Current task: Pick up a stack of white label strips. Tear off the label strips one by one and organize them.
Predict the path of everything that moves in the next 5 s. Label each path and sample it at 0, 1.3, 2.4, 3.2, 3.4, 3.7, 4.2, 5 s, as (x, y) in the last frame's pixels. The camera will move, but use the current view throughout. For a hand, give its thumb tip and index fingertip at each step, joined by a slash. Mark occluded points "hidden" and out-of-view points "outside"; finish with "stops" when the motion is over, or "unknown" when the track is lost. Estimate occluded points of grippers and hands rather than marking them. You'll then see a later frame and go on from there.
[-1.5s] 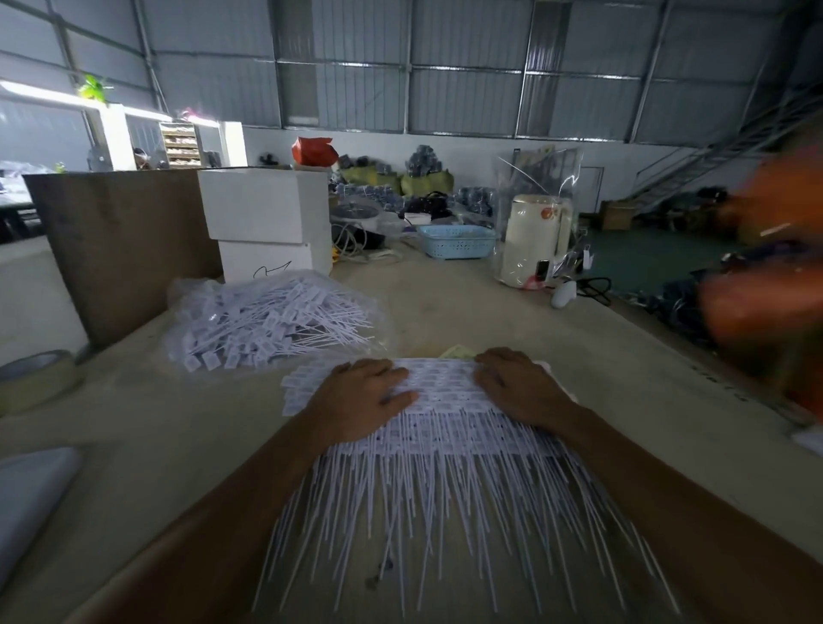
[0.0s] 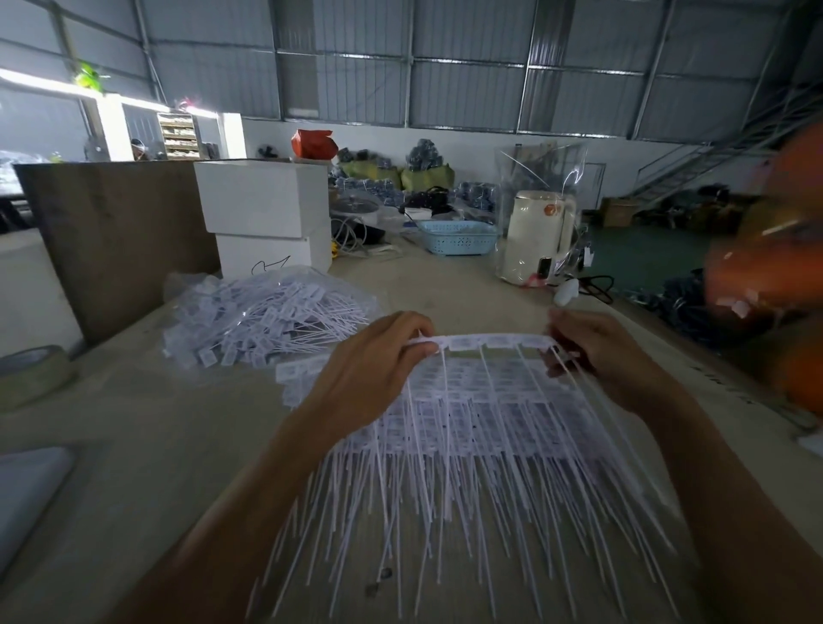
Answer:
strip of joined white label ties: (453, 347) (319, 413) (316, 415) (317, 416) (328, 412) (341, 398) (359, 400) (351, 410)
left hand: (429, 340)/(428, 334) (433, 399)/(439, 371) (434, 399)/(435, 375) (436, 399)/(438, 372) (443, 395)/(451, 363) (443, 390)/(440, 367) (455, 357)/(453, 366) (472, 388)/(464, 371)
right hand: (549, 306)/(544, 349) (491, 351)/(480, 359) (544, 346)/(531, 315) (616, 309)/(596, 321) (508, 343)/(502, 342) (477, 372)/(475, 390) (487, 353)/(476, 357) (482, 352)/(466, 363)

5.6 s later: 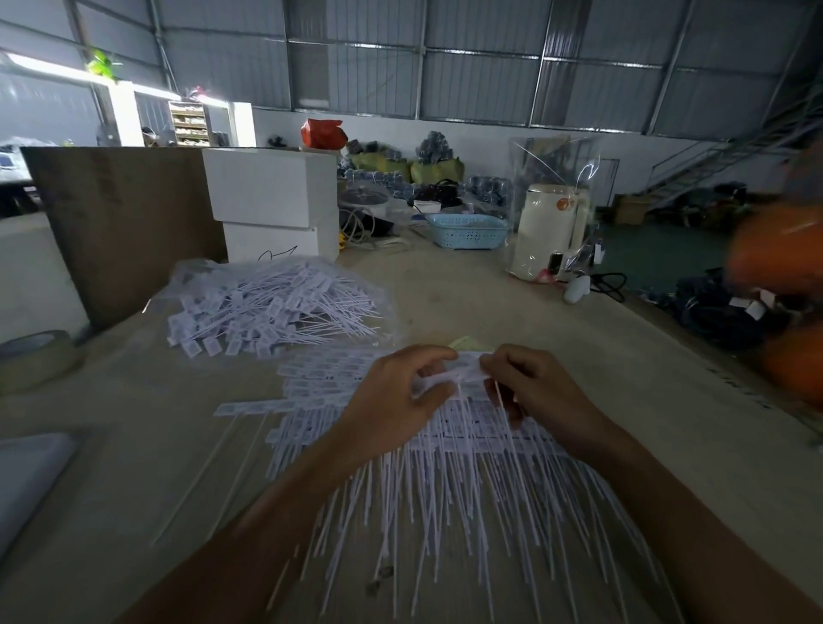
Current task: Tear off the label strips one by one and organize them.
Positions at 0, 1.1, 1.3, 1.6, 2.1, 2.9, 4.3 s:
left hand: (455, 377)/(457, 354) (445, 378)/(452, 374) (445, 375)/(451, 374) (444, 377)/(452, 374) (445, 379)/(451, 384) (438, 373)/(460, 364) (450, 385)/(446, 348)
right hand: (483, 355)/(490, 388) (473, 372)/(466, 378) (473, 372)/(468, 380) (473, 373)/(467, 381) (472, 372)/(466, 381) (471, 374)/(463, 371) (472, 357)/(470, 375)

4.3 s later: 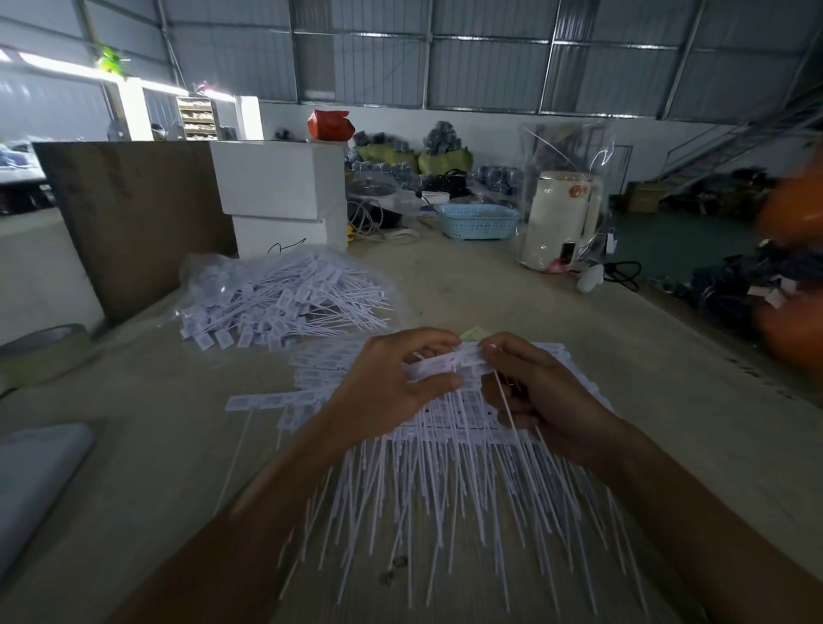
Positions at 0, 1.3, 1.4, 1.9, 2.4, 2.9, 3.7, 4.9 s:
strip of joined white label ties: (360, 392) (366, 393) (365, 392) (369, 394) (368, 397) (362, 395) (368, 387) (384, 363)
left hand: (462, 375)/(457, 338) (433, 351)/(437, 369) (434, 350)/(438, 368) (447, 364)/(462, 363) (443, 366)/(464, 367) (461, 372)/(474, 359) (447, 386)/(455, 352) (447, 366)/(446, 347)
right hand: (484, 347)/(482, 365) (478, 353)/(474, 361) (477, 352)/(473, 361) (486, 345)/(476, 358) (484, 363)/(461, 354) (495, 356)/(473, 366) (482, 348)/(485, 367) (476, 352)/(472, 376)

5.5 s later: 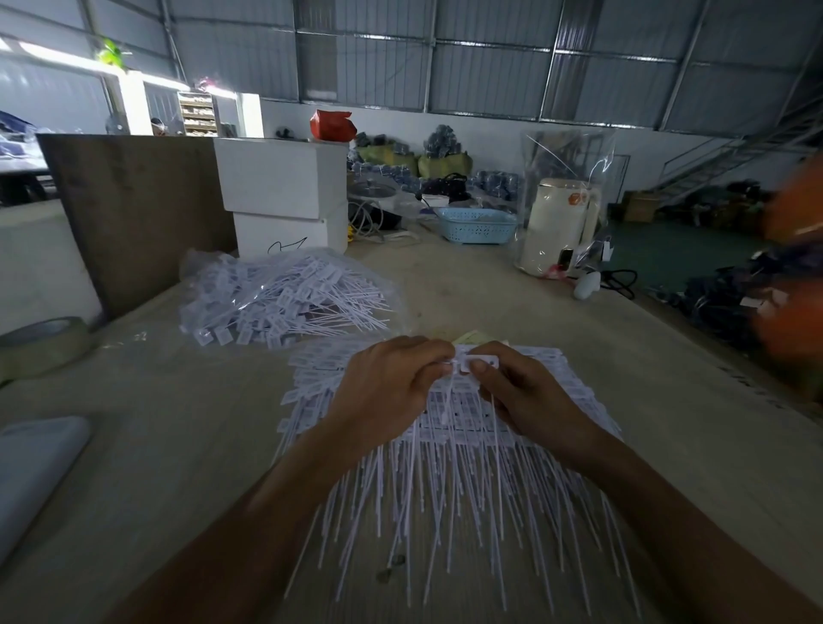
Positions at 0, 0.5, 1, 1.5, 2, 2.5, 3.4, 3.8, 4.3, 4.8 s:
strip of joined white label ties: (392, 369) (388, 381) (387, 383) (386, 385) (384, 385) (382, 378) (385, 384) (386, 373) (382, 357) (390, 365)
left hand: (445, 359)/(450, 353) (450, 355)/(454, 361) (446, 355)/(459, 344) (439, 363)/(469, 347) (446, 361)/(465, 340) (448, 349)/(455, 315) (457, 366)/(470, 339) (444, 368)/(449, 346) (439, 365)/(446, 352) (441, 355)/(448, 354)
right hand: (474, 358)/(462, 373) (475, 359)/(466, 373) (467, 367)/(496, 303) (467, 365)/(466, 395) (473, 372)/(463, 370) (490, 347)/(496, 362) (468, 364)/(468, 392) (483, 353)/(472, 381) (482, 357)/(466, 383) (480, 359)/(461, 379)

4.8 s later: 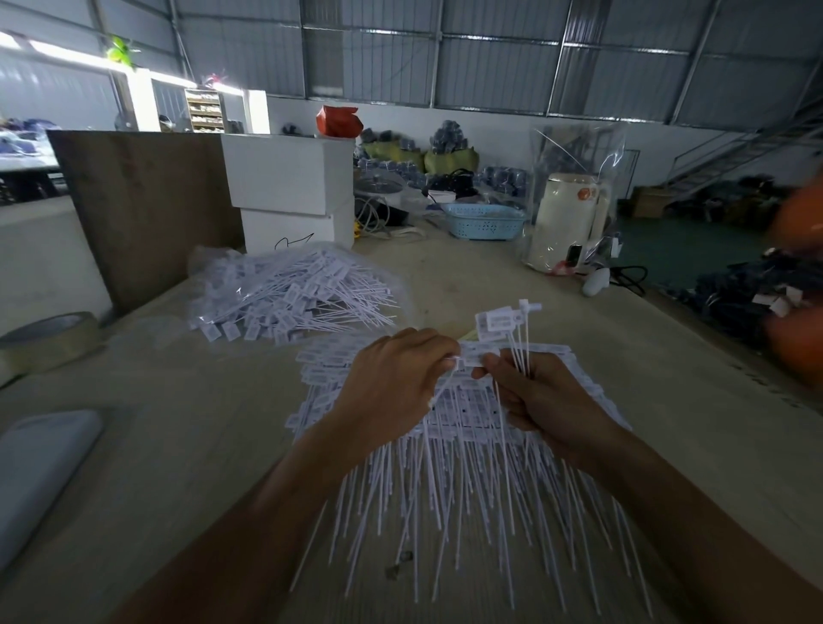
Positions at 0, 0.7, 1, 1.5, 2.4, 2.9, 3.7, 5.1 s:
strip of joined white label ties: (399, 362) (400, 369) (401, 365) (398, 363) (396, 364) (422, 357) (415, 351) (411, 360)
bunch of single white label ties: (508, 333) (506, 332) (508, 331) (504, 333) (510, 327) (527, 320) (509, 324) (511, 329)
left hand: (450, 351)/(456, 350) (444, 353)/(452, 361) (447, 344)/(458, 346) (428, 339)/(455, 332) (475, 366)/(463, 347) (455, 365)/(473, 324) (450, 354)/(457, 330) (440, 347)/(458, 344)
right hand: (489, 356)/(470, 375) (486, 357)/(479, 384) (488, 350)/(475, 371) (482, 350)/(500, 397) (489, 347)/(502, 386) (502, 339)/(496, 365) (489, 351)/(470, 373) (491, 345)/(501, 382)

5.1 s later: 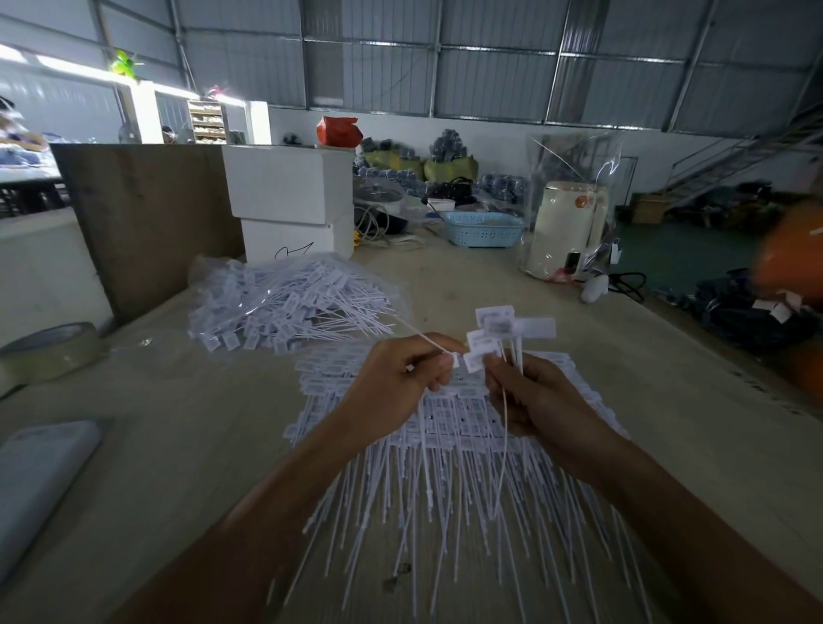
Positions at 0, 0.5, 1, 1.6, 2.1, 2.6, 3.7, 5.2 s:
strip of joined white label ties: (409, 369) (417, 369) (431, 372) (441, 357) (439, 361) (434, 366) (432, 371) (452, 357)
bunch of single white label ties: (508, 337) (512, 335) (502, 341) (518, 329) (517, 332) (521, 331) (504, 338) (522, 327)
left hand: (438, 356)/(456, 353) (452, 361)/(468, 338) (464, 368)/(462, 347) (451, 360)/(456, 336) (451, 360)/(458, 341) (456, 357)/(464, 351) (452, 362)/(464, 352) (456, 365)/(458, 339)
right hand: (488, 354)/(498, 390) (501, 346)/(490, 379) (478, 368)/(482, 399) (490, 353)/(522, 387) (491, 355)/(487, 386) (491, 356)/(494, 388) (490, 355)/(496, 397) (497, 347)/(498, 381)

